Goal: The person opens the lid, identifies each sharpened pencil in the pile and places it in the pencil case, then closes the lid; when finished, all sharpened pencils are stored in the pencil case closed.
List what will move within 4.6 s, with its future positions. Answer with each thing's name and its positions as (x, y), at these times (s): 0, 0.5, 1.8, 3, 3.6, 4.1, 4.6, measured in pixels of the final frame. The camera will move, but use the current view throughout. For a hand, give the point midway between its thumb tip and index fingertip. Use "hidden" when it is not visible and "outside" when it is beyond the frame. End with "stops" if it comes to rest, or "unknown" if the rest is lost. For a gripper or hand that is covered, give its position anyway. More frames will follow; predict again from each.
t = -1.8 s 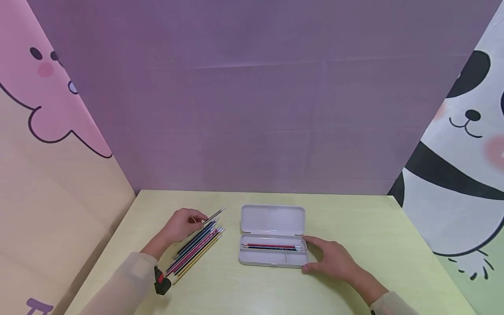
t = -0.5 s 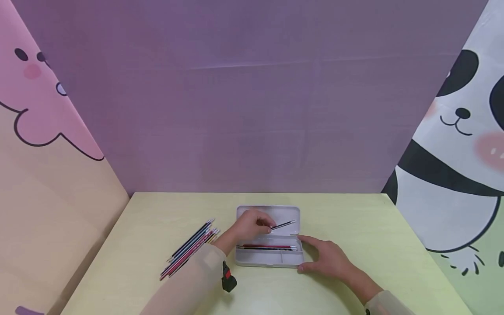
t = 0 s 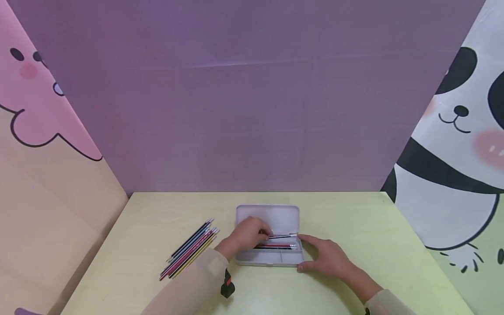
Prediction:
left hand: (278, 234) (278, 236) (274, 240) (206, 224) (203, 230) stops

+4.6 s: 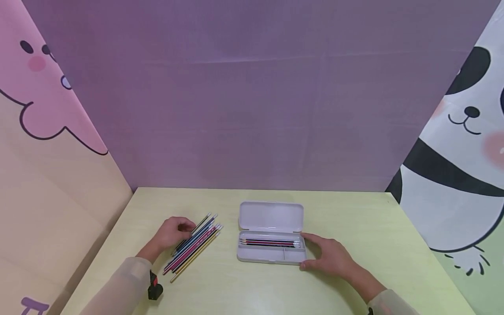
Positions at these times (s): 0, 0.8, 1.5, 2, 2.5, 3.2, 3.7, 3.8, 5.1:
dark green striped pencil: (191, 232) (191, 225) (222, 218) (265, 216) (273, 227) (272, 237) stops
left hand: (205, 228) (203, 223) (233, 216) (272, 216) (280, 225) (278, 233) (277, 235) (277, 235) (256, 229)

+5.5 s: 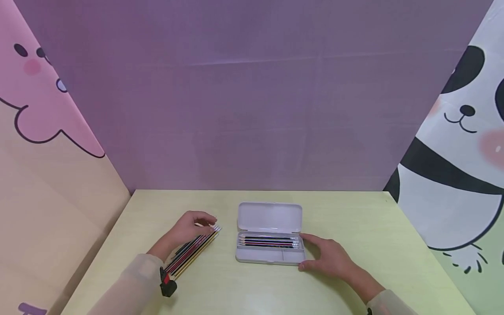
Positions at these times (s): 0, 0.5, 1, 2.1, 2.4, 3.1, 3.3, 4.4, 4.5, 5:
blue striped pencil: (193, 237) (193, 237) (193, 237) (193, 230) (192, 226) (237, 224) (257, 226) (272, 239) stops
left hand: (226, 223) (206, 226) (206, 230) (204, 229) (204, 225) (246, 224) (263, 226) (277, 238) stops

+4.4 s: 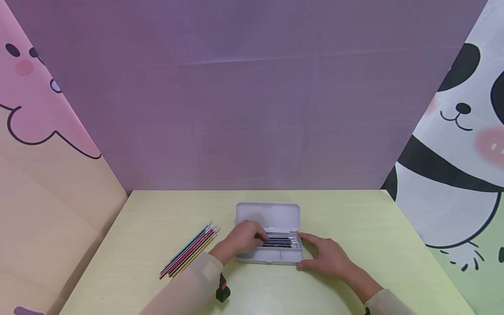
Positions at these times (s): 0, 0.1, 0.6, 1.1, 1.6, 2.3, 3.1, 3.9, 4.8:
teal striped pencil: (187, 245) (187, 245) (187, 245) (187, 245) (187, 245) (187, 245) (189, 240) (194, 228) (261, 224)
left hand: (274, 238) (274, 239) (274, 238) (266, 236) (231, 225) (206, 233) (205, 233) (207, 225) (270, 221)

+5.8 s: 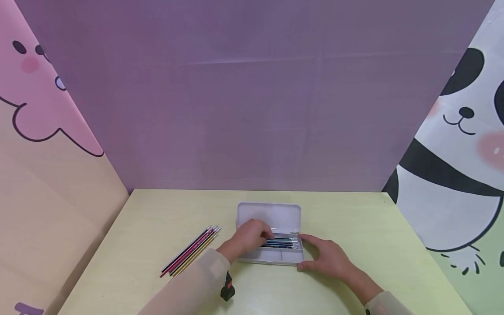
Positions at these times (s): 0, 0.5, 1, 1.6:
left hand: (279, 237) (277, 237) (261, 229) (247, 224)
right hand: (306, 247) (306, 247) (306, 247) (307, 233)

